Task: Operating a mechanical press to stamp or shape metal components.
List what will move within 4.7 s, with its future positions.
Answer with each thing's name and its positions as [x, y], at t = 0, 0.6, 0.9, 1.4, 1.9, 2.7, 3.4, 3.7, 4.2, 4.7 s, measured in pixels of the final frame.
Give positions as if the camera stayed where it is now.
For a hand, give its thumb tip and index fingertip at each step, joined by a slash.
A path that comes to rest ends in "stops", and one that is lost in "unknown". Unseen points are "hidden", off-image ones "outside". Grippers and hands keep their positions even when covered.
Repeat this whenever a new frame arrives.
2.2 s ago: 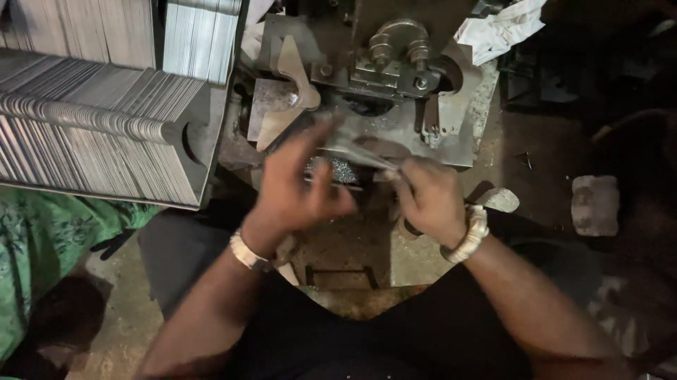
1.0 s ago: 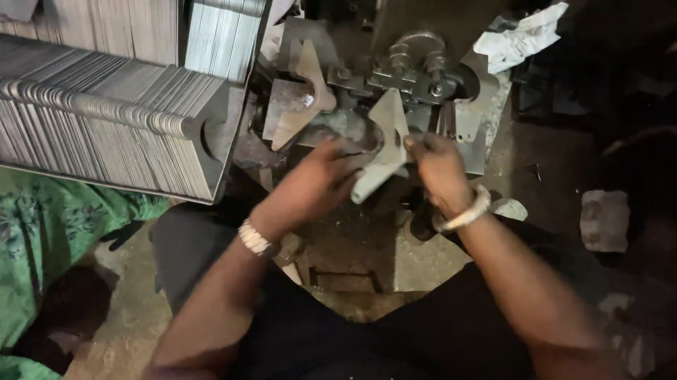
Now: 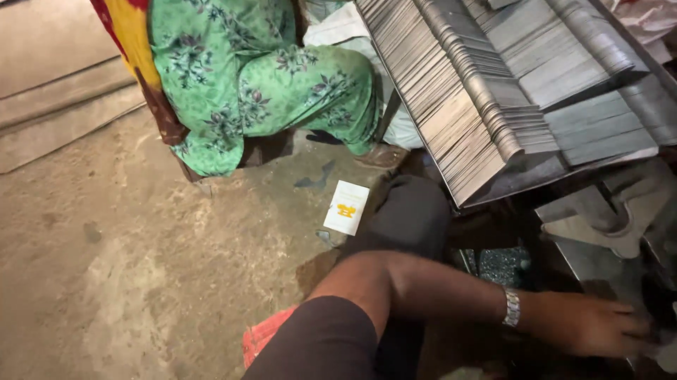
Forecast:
notched metal plate: hidden [654, 339] [660, 306] [655, 315] outside outside hidden hidden hidden hidden
notched metal plate: [611, 227] [611, 227] [611, 227] [674, 245] [667, 304] [669, 305] [624, 301] [635, 306] [628, 310] outside
left hand: [601, 346]/[651, 342] [633, 243]/[651, 223] [596, 222]/[619, 208] [633, 262]/[672, 258] [615, 318]/[662, 314] [621, 324]/[667, 321] [589, 221]/[612, 207] [594, 222]/[621, 209] [618, 311]/[651, 311] [611, 322]/[669, 321]

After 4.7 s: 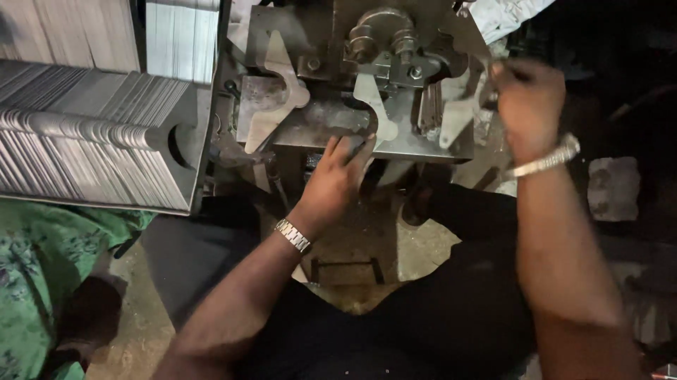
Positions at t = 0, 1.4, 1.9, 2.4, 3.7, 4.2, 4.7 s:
notched metal plate: [377, 116] [373, 128] [373, 130] [454, 121] hidden hidden hidden
notched metal plate: [288, 93] [288, 93] [308, 96] [372, 118] [373, 147] [371, 130] [373, 132]
notched metal plate: hidden hidden [271, 88] [271, 88] [271, 88] [271, 88] [335, 122]
left hand: [360, 170]/[372, 137] [275, 130]/[276, 102] [294, 149]/[299, 120] [354, 169]/[364, 138] [303, 157]/[299, 120] [275, 139]/[277, 105] [314, 166]/[323, 142]
right hand: [492, 67]/[495, 63] [383, 105]/[377, 114] [381, 106]/[373, 111] [467, 113]/[474, 109] [382, 157]/[383, 151] [381, 103]/[373, 113] [393, 114]/[386, 117]

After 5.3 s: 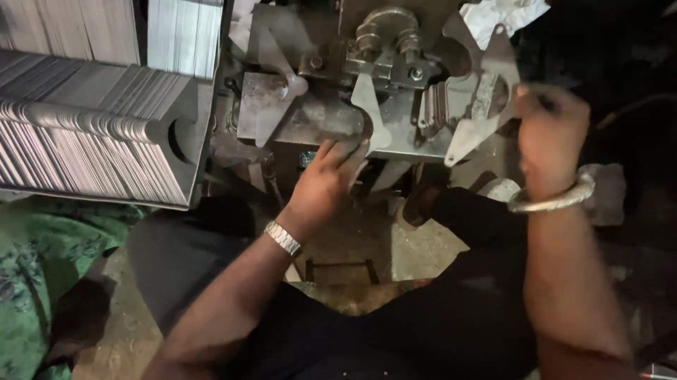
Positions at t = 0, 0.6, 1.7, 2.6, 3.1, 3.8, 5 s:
notched metal plate: [497, 100] [474, 67] hidden hidden hidden hidden hidden
notched metal plate: [371, 118] [373, 109] [365, 131] [382, 141] [468, 59] hidden hidden
stack of punched metal plates: [444, 100] [444, 100] [444, 100] [444, 100] [444, 100] [438, 134] [445, 124]
left hand: [351, 173]/[365, 141] [355, 164]/[370, 132] [274, 124]/[272, 108] [187, 129]/[155, 99] [211, 123]/[198, 101] [476, 125]/[464, 93] [452, 121]/[442, 80]
right hand: [519, 88]/[517, 90] [488, 58]/[492, 48] [385, 106]/[377, 118] [405, 129]/[406, 133] [491, 55]/[491, 48] [484, 104]/[486, 103] [505, 68]/[482, 71]

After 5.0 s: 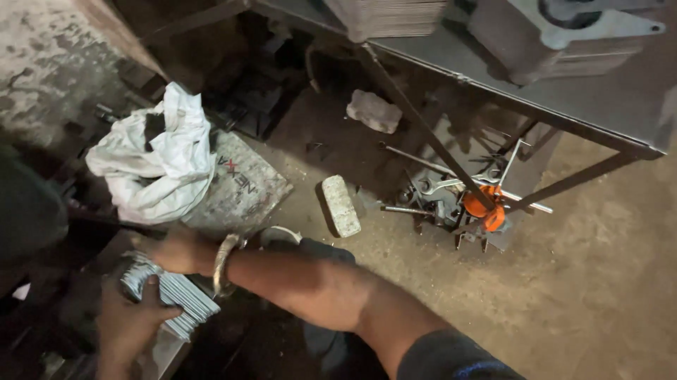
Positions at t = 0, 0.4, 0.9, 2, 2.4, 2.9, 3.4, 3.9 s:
stack of punched metal plates: [169, 293] [169, 315] [140, 306] [135, 302] [136, 308] [142, 290] [128, 303] [150, 289]
left hand: [166, 289]/[130, 277] [149, 316]/[139, 318] [106, 312]/[102, 290] [103, 305]/[103, 296] [102, 308]/[102, 293] [125, 297]/[112, 275] [93, 328]/[90, 302] outside
right hand: [133, 239]/[142, 240] [145, 278]/[156, 272] [127, 277]/[128, 263] [113, 316]/[96, 287] [116, 315]/[102, 287] [118, 312]/[106, 274] [98, 332]/[130, 273] [114, 313]/[148, 268]

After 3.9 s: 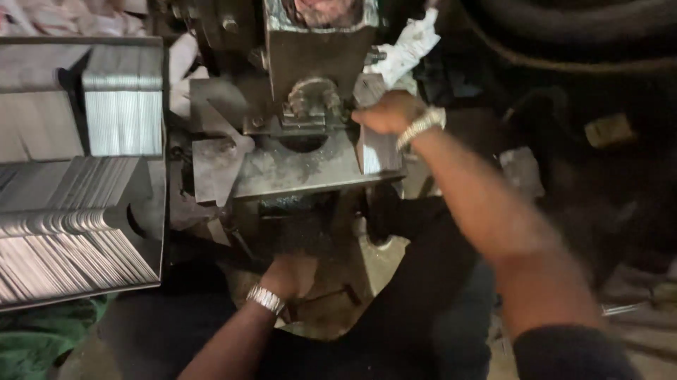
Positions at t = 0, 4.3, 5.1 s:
right hand: [356, 116]/[384, 114] [359, 298]/[343, 267] [335, 300]/[335, 265]

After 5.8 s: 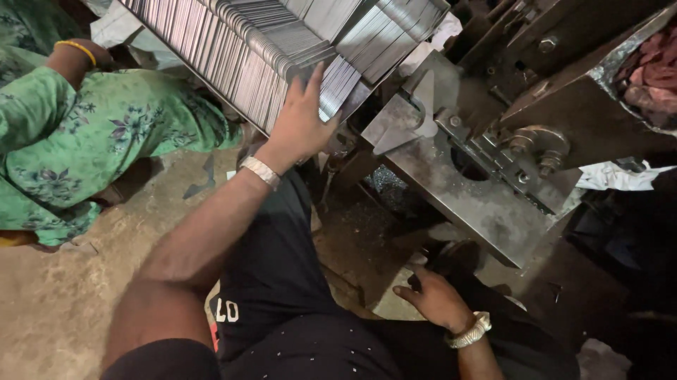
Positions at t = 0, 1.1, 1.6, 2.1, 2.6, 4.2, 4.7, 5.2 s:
bundle of metal blanks: [333, 93] [312, 115] [352, 96] [415, 96] [432, 90] [414, 116] stops
bundle of metal blanks: hidden hidden hidden hidden hidden [309, 64] [304, 62] [333, 79]
left hand: [338, 116]/[323, 60] [315, 127]/[293, 92] [369, 110]/[344, 77] [424, 111]/[410, 84] [424, 113]/[421, 74] [310, 85]/[298, 57] [315, 97]/[313, 69] [333, 100]/[321, 50]
right hand: [396, 288]/[409, 264] [408, 297]/[417, 266] [405, 299]/[418, 275] [411, 298]/[425, 272] [416, 302]/[429, 282] [423, 287]/[428, 267] unknown

